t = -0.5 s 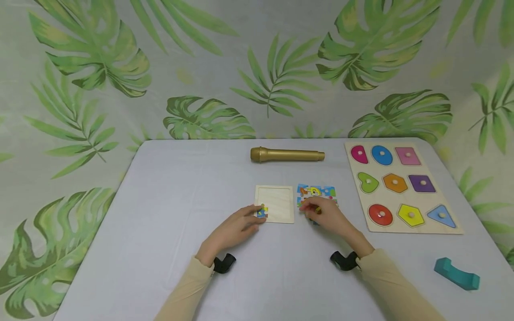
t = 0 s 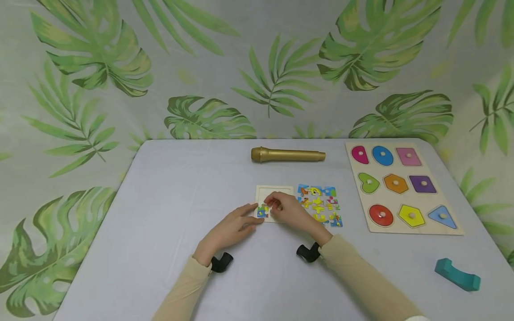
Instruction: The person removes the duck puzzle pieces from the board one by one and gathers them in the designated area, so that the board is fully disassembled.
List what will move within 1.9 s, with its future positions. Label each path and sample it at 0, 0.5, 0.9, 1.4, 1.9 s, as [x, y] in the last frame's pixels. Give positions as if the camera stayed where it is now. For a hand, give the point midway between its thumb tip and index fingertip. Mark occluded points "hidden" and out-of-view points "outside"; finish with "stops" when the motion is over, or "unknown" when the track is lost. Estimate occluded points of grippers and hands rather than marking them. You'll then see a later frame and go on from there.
colorful duck jigsaw corner piece: [263, 211] [262, 211] [271, 210] [299, 211] [304, 216]
right hand: [273, 207] [268, 206] [275, 204] [303, 202] [307, 208]

